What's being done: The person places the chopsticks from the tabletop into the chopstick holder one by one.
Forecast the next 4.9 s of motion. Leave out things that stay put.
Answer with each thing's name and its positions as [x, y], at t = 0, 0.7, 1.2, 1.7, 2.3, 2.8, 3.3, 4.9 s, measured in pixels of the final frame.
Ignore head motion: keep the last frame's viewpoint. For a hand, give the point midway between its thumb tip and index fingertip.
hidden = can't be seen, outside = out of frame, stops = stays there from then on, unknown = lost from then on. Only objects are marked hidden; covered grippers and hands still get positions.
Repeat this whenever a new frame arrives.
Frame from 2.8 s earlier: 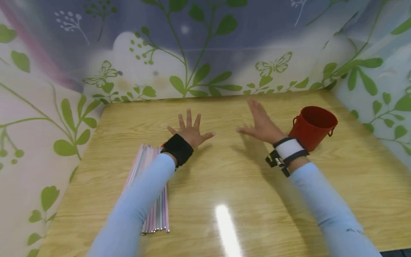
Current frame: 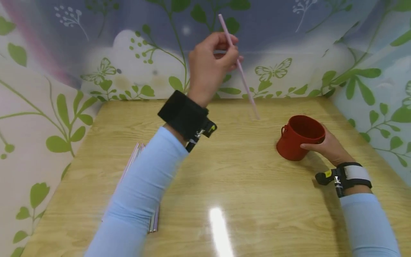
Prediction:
pink chopstick: [239, 66] [300, 113] [288, 113] stops
purple chopstick: [157, 216] [157, 216] [157, 216] [157, 216] [151, 202] [170, 154] [191, 100] [289, 111]
left hand: [236, 52] [299, 109] [280, 111] [175, 155] [163, 164] [172, 159] [197, 91] unknown

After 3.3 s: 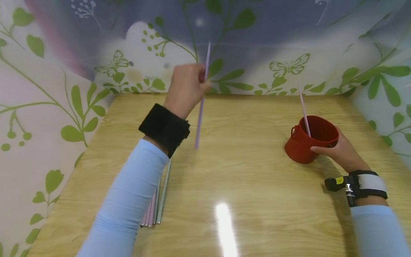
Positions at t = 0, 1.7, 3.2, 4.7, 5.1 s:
purple chopstick: [203, 95] [305, 109] stops
pale green chopstick: [164, 189] [164, 189] [250, 57] [304, 109] [304, 109]
pale green chopstick: hidden hidden [155, 202] [155, 202] [158, 191]

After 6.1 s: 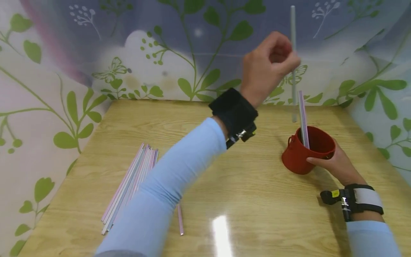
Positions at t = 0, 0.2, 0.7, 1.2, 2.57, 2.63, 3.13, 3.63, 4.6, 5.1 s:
pale green chopstick: [293, 64] [319, 93] [310, 114] [303, 119] [303, 119] [303, 119] [303, 119] [303, 119] hidden hidden
pink chopstick: [180, 214] [180, 214] [180, 214] [180, 214] [261, 164] [261, 164] [215, 173] [232, 151] [323, 106] [307, 117]
left hand: [287, 63] [313, 87] [302, 122] [228, 132] [238, 152] [241, 155] [225, 159] [228, 153] [297, 128] unknown

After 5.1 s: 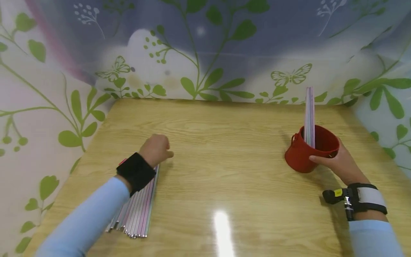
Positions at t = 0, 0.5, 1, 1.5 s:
red bucket-shaped chopstick holder: [311, 149] [301, 149] stops
right hand: [312, 143] [303, 143] stops

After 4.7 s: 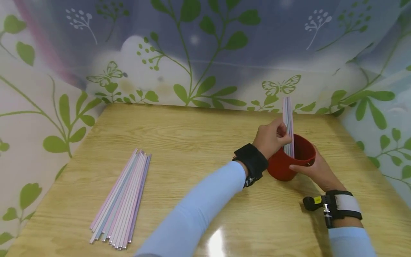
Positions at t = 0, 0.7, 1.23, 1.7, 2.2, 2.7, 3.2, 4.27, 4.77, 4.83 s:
pink chopstick: hidden hidden hidden hidden hidden [140, 201] [282, 61] [286, 124] hidden hidden
left hand: [282, 133] [157, 161] [154, 170] [149, 167] [149, 165] [157, 153] [274, 61] unknown

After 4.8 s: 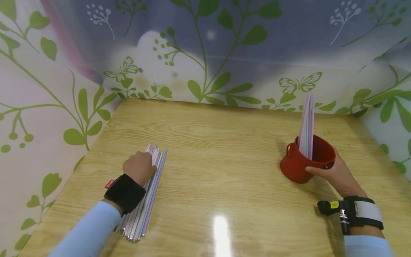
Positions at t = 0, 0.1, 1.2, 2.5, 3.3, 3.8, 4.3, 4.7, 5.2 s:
white chopstick: hidden hidden [244, 57] [300, 122] [300, 122] [300, 122] [300, 122] [300, 122] hidden
purple chopstick: [155, 193] [155, 193] [155, 193] [155, 193] [151, 209] [173, 186] [319, 68] [317, 126] [302, 123]
left hand: [155, 167] [155, 168] [242, 62] [171, 159] [166, 168] [190, 165] [306, 77] [308, 135] [199, 155]

